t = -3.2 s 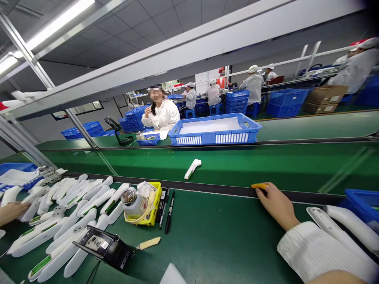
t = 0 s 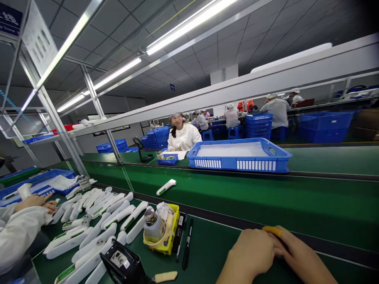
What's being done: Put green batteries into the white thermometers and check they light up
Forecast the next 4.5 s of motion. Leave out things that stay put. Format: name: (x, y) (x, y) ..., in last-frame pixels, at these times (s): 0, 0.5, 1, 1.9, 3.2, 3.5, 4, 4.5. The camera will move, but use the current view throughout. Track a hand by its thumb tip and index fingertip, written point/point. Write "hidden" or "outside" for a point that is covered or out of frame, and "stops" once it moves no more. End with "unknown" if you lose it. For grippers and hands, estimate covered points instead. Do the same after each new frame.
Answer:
white thermometer: outside outside outside outside outside (334, 258) (241, 228) (245, 223)
green battery: hidden hidden hidden hidden hidden hidden (327, 252) (255, 241)
left hand: (278, 250)/(282, 263) (282, 247)/(278, 242) (270, 236)/(272, 236) (265, 221)/(261, 227) outside (299, 224)/(278, 198) (211, 187)/(218, 178) (213, 189)/(221, 181)
right hand: (272, 237)/(265, 230) (270, 238)/(267, 243) (270, 235)/(264, 236) (299, 220)/(293, 216) outside outside (317, 220)/(296, 220) (260, 247)/(261, 249)

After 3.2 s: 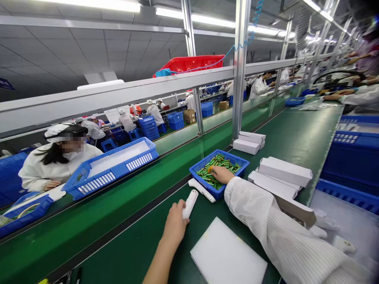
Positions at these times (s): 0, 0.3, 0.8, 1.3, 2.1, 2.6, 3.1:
white thermometer: (190, 204) (120, 217) (41, 263) (45, 252) (36, 257) (37, 255) (18, 268)
green battery: hidden hidden (118, 216) (92, 245) (88, 251) (95, 247) hidden
green battery: hidden hidden hidden hidden (103, 232) (107, 235) (82, 253)
left hand: (186, 220)/(188, 209) (124, 202)/(120, 190) (44, 230)/(51, 213) (46, 231)/(56, 215) (21, 243)/(32, 227) (37, 235)/(47, 220) (16, 258)/(25, 240)
right hand: (209, 173)/(210, 172) (212, 170)/(210, 170) (111, 201)/(112, 205) (97, 245)/(95, 247) (96, 239)/(93, 235) (97, 228)/(107, 222) (90, 260)/(74, 253)

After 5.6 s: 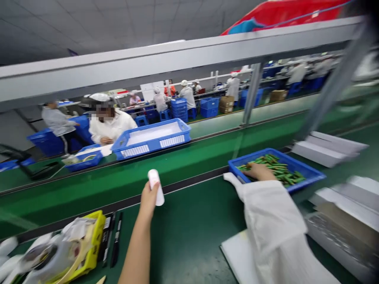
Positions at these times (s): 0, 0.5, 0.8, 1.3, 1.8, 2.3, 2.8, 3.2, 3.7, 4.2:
white thermometer: (156, 187) (140, 182) (128, 186) stops
white thermometer: (233, 182) (233, 182) (233, 182) (224, 183) (153, 192) (135, 193) (148, 190) (148, 188) (153, 186) (144, 179)
green battery: hidden hidden hidden (247, 149) (166, 182) (151, 211) (158, 201) (159, 199) hidden hidden
green battery: hidden hidden hidden hidden hidden (166, 215) (169, 195) (169, 184) (167, 189) hidden
left hand: (161, 179)/(157, 177) (153, 183)/(143, 176) (211, 187)/(214, 181) (229, 191)/(226, 189) (145, 172)/(158, 176) (115, 179)/(134, 182) (134, 177)/(139, 170) (133, 177)/(137, 168) (146, 175)/(145, 166) (137, 176)/(136, 166)

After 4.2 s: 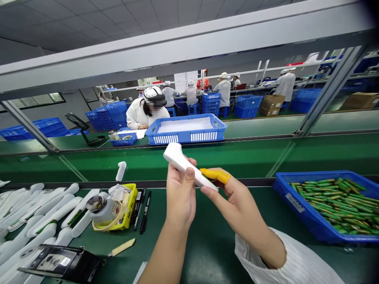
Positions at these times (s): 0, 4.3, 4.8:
white thermometer: (188, 167) (194, 191) (194, 191)
small knife with cream handle: (121, 248) hidden (241, 267)
right hand: (202, 186)/(198, 173) (264, 243)/(260, 212) outside

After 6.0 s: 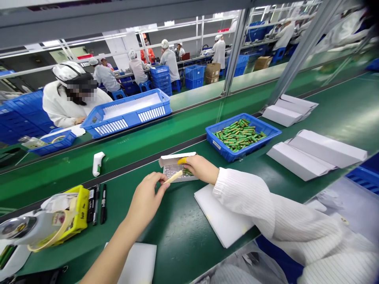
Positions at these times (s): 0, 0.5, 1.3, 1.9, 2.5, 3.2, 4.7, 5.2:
small knife with cream handle: (174, 177) (188, 166) (217, 155) (216, 159) (209, 174) (214, 169) (239, 145) (223, 154)
wrapped pack of green batteries: hidden hidden (189, 168) (190, 167) (201, 164) (208, 163) hidden hidden
left hand: (168, 182)/(169, 184) (186, 167)/(187, 168) (185, 171)/(188, 173) (187, 167)/(189, 165) (199, 164)/(197, 161) (213, 166)/(203, 165) (189, 169)/(193, 169) (191, 163)/(191, 160)
right hand: (184, 165)/(177, 163) (194, 167)/(191, 168) (219, 155)/(213, 155) (218, 158)/(212, 166) (206, 172)/(202, 182) (210, 167)/(211, 178) (233, 145)/(231, 141) (220, 156)/(220, 163)

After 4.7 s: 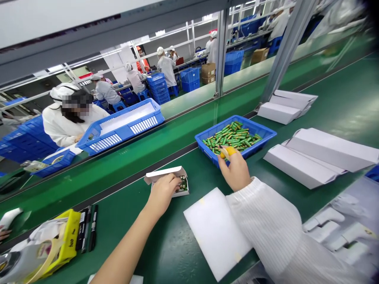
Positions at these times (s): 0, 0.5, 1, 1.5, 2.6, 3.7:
small knife with cream handle: (226, 155) (208, 168) (194, 188) (195, 185) (201, 176) (220, 158)
wrapped pack of green batteries: (179, 183) (180, 178) (184, 179) (187, 180) (197, 185) hidden
left hand: (177, 185)/(181, 183) (175, 180)/(176, 176) (182, 185)/(179, 175) (187, 187)/(184, 186) (173, 175)/(175, 175) (177, 188)/(178, 191)
right hand: (220, 156)/(218, 151) (203, 172)/(205, 178) (189, 190)/(194, 198) (198, 175)/(201, 186) (195, 190)/(197, 182) (213, 161)/(213, 158)

